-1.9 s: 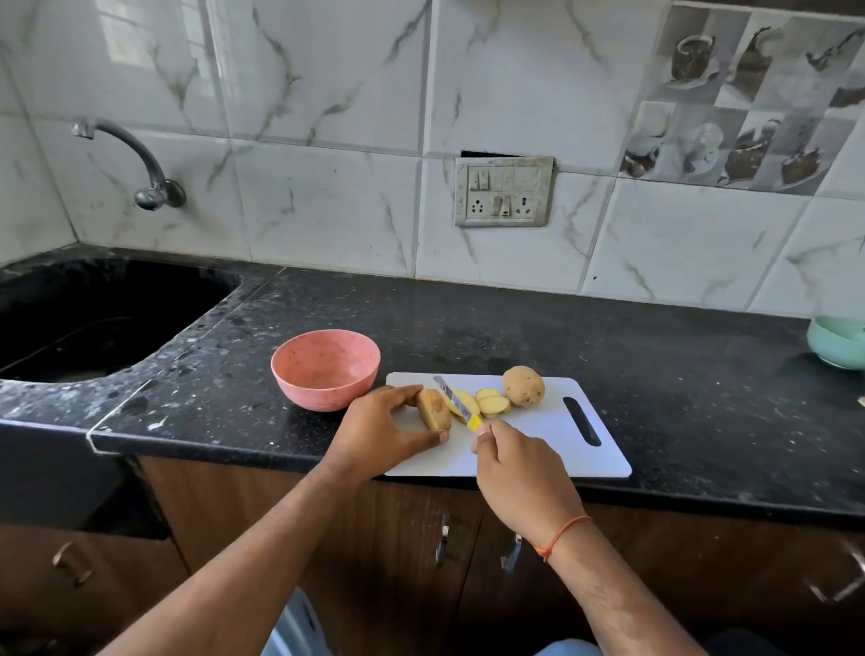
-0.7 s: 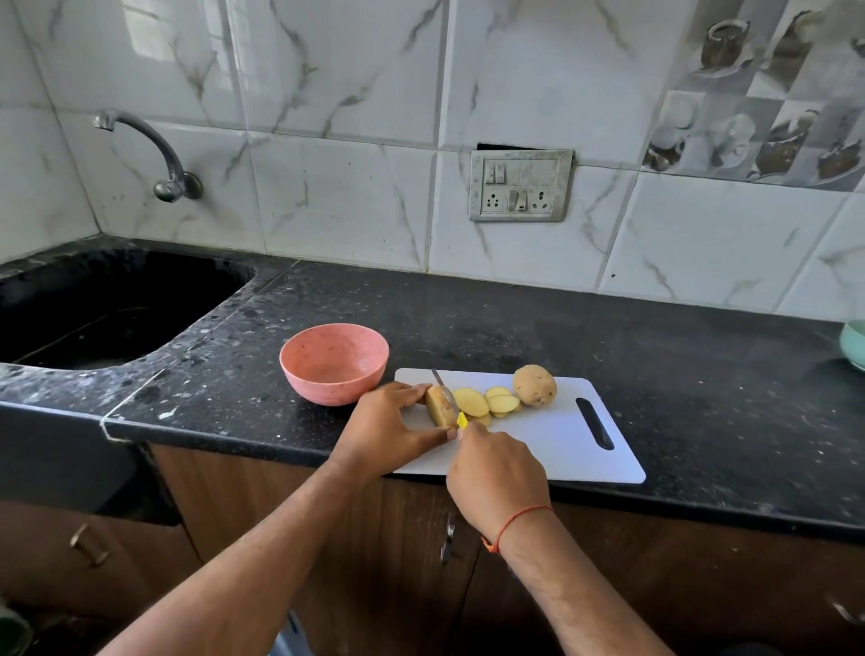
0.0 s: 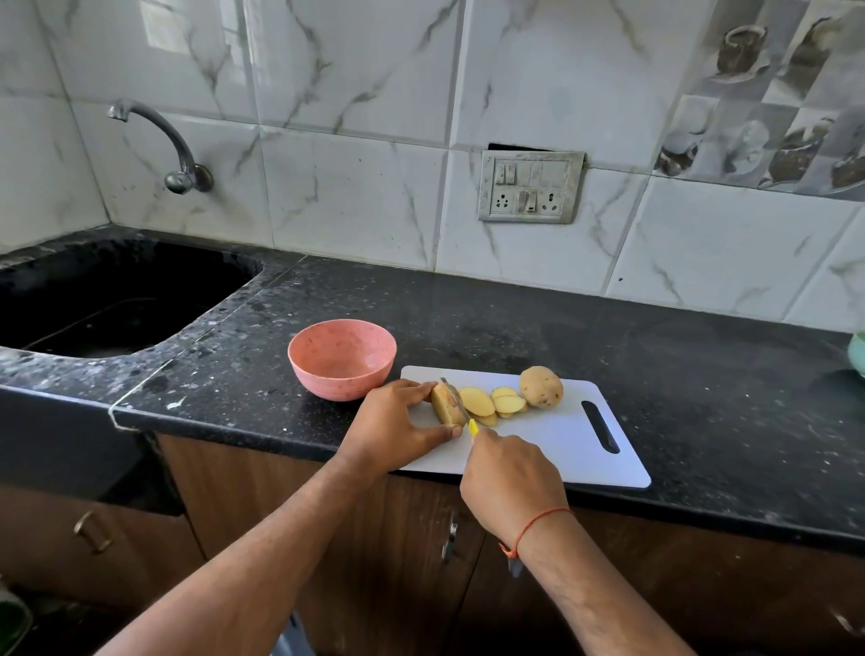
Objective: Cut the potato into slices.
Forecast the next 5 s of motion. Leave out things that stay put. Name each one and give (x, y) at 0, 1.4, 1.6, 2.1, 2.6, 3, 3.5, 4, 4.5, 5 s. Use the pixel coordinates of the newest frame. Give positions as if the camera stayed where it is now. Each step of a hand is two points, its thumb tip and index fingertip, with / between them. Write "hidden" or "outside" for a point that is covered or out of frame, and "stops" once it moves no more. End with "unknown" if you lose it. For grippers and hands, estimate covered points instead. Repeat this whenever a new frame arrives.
small knife with yellow collar: (470, 422) (472, 419) (468, 415) (472, 421) (471, 420) (469, 427) (480, 444) (512, 457) (487, 458) (480, 453)
cut potato piece: (447, 404) (449, 405) (447, 403) (447, 404) (443, 400) (442, 400) (439, 398) (440, 398) (434, 391) (434, 391)
left hand: (459, 426)/(436, 378) (459, 429)/(436, 381) (458, 427)/(437, 380) (457, 427)/(431, 376) (454, 421)/(431, 375) (452, 419)/(432, 376) (450, 415)/(428, 377) (455, 415)/(429, 375) (448, 407)/(433, 378) (447, 404)/(435, 377)
right hand: (476, 447)/(480, 443) (492, 449)/(492, 461) (494, 447)/(493, 459) (497, 448)/(500, 464) (495, 447)/(500, 462) (497, 452)/(505, 468) (505, 475)/(512, 487) (528, 483)/(529, 505) (498, 473)/(505, 499) (486, 458)/(499, 490)

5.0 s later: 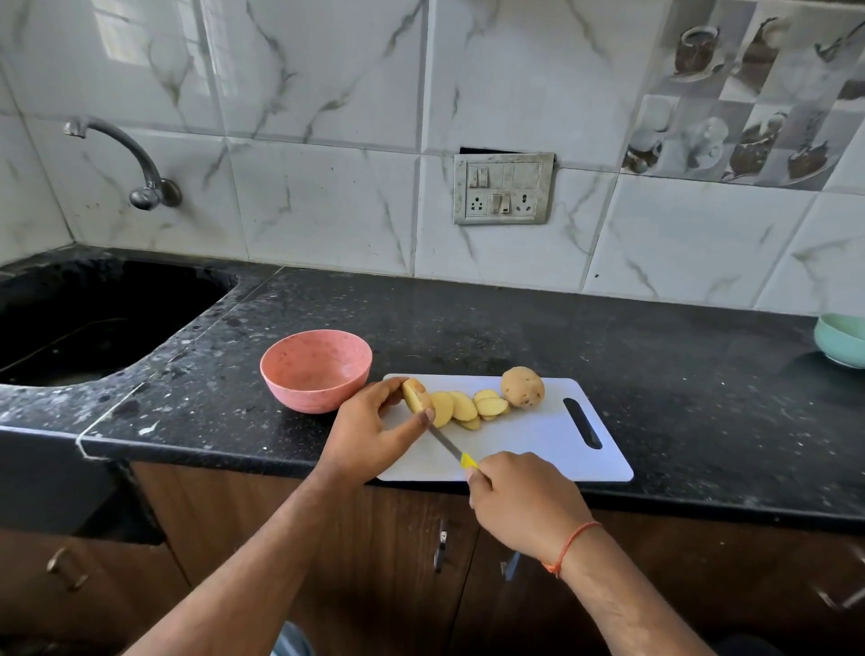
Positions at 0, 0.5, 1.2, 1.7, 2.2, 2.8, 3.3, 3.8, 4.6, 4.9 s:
small knife with yellow collar: (465, 459) (479, 427) (456, 427) (445, 421) (452, 410) (447, 418) (445, 419) (441, 413) (439, 418) (445, 429)
cut potato piece: (416, 399) (425, 414) stops
left hand: (430, 411)/(416, 385) (441, 430)/(418, 386) (444, 438)/(419, 387) (443, 438)/(425, 393) (441, 438)/(426, 395) (443, 436)/(430, 398) (442, 439)/(432, 399) (442, 438)/(428, 403) (440, 440)/(428, 403) (440, 442)/(423, 393)
right hand: (471, 464)/(486, 495) (486, 435)/(495, 470) (460, 437)/(467, 453) (448, 431)/(456, 450) (451, 426)/(460, 447) (443, 434)/(449, 445) (442, 434)/(447, 446) (440, 428)/(447, 438) (443, 438)/(445, 451) (448, 447)/(451, 457)

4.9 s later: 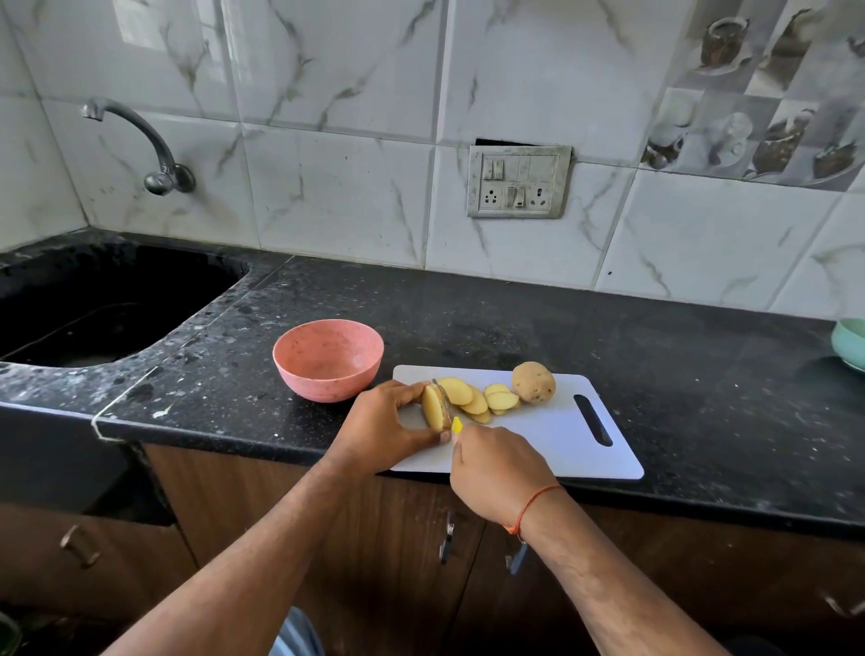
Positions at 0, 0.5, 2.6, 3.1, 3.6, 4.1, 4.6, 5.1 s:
small knife with yellow collar: (456, 422) (453, 418) (441, 418) (453, 438) (466, 461) (508, 453) (481, 430) (551, 376)
cut potato piece: (435, 408) (434, 409) hidden hidden (435, 404) (420, 401) (413, 406) (421, 402)
left hand: (450, 435)/(433, 385) (446, 433)/(412, 347) unknown

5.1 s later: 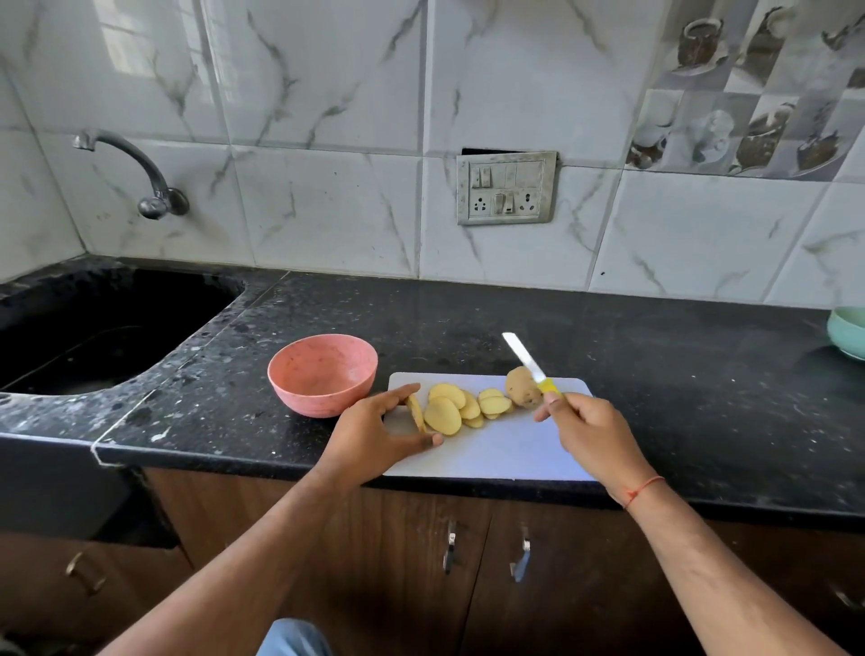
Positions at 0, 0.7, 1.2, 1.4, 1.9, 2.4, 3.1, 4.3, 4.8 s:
small knife with yellow collar: (543, 381) (563, 380) (567, 381) (569, 379) (583, 377) (572, 378) hidden (468, 420) (468, 418)
cut potato piece: (416, 413) (443, 396) (438, 392) (439, 388) hidden hidden (440, 389) (480, 385) (480, 385)
round brown potato: (523, 387) (523, 387) (523, 387) (523, 387) (526, 387) (488, 368) (406, 371) (427, 408) (423, 412)
pile of potato slices: (466, 407) (466, 407) (466, 407) (466, 407) (466, 407) (466, 407) (472, 402) (497, 405) (497, 405)
left hand: (441, 438)/(416, 380) (465, 430)/(446, 373) (463, 424)/(452, 369) (462, 422)/(458, 369) (540, 412)/(530, 359) (505, 391)/(491, 339) (432, 392)/(401, 336) (442, 439)/(430, 385) (435, 440)/(423, 388)
right hand: (551, 394)/(539, 422) (568, 390)/(552, 414) (573, 391)/(555, 414) (576, 391)/(558, 414) (589, 390)/(566, 410) (578, 390)/(560, 413) (453, 438)/(442, 389) (476, 425)/(471, 400) (473, 425)/(471, 417)

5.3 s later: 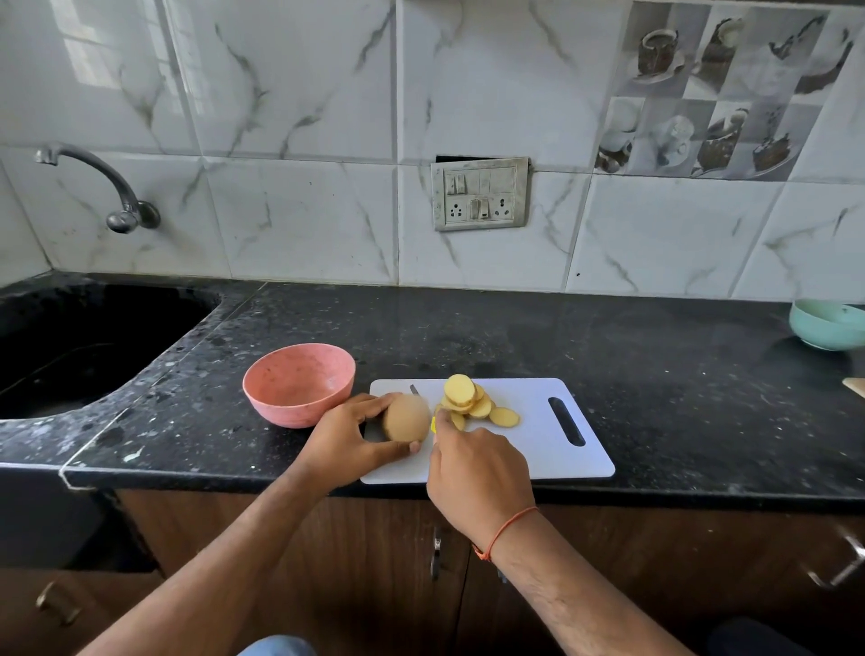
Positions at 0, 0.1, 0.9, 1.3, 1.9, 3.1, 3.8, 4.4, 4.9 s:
small knife with yellow collar: (432, 421) (430, 418) (433, 425) (435, 429) (432, 430) (455, 454) (436, 420) (440, 415) (436, 421)
right hand: (438, 435)/(438, 394) (431, 429)/(434, 393) (442, 441)/(435, 411) (442, 440)/(439, 428) (435, 444)/(432, 428) (464, 465)/(459, 449) (443, 433)/(448, 438) (448, 427)/(456, 451) (439, 430)/(445, 447)

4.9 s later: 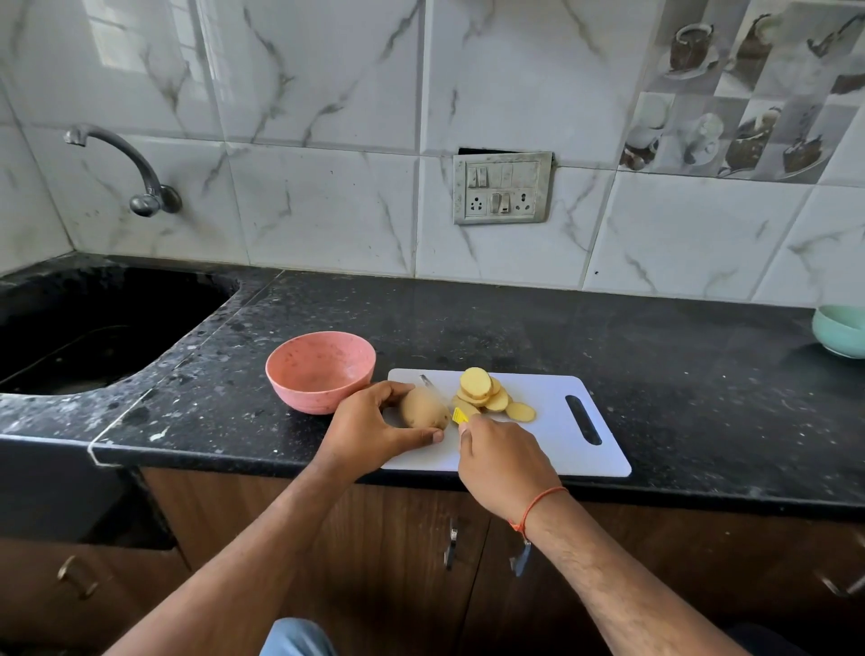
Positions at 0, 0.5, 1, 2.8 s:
right hand: (462, 421)/(467, 439) (455, 431)/(462, 437) (467, 453)/(470, 460) (469, 457)/(471, 469)

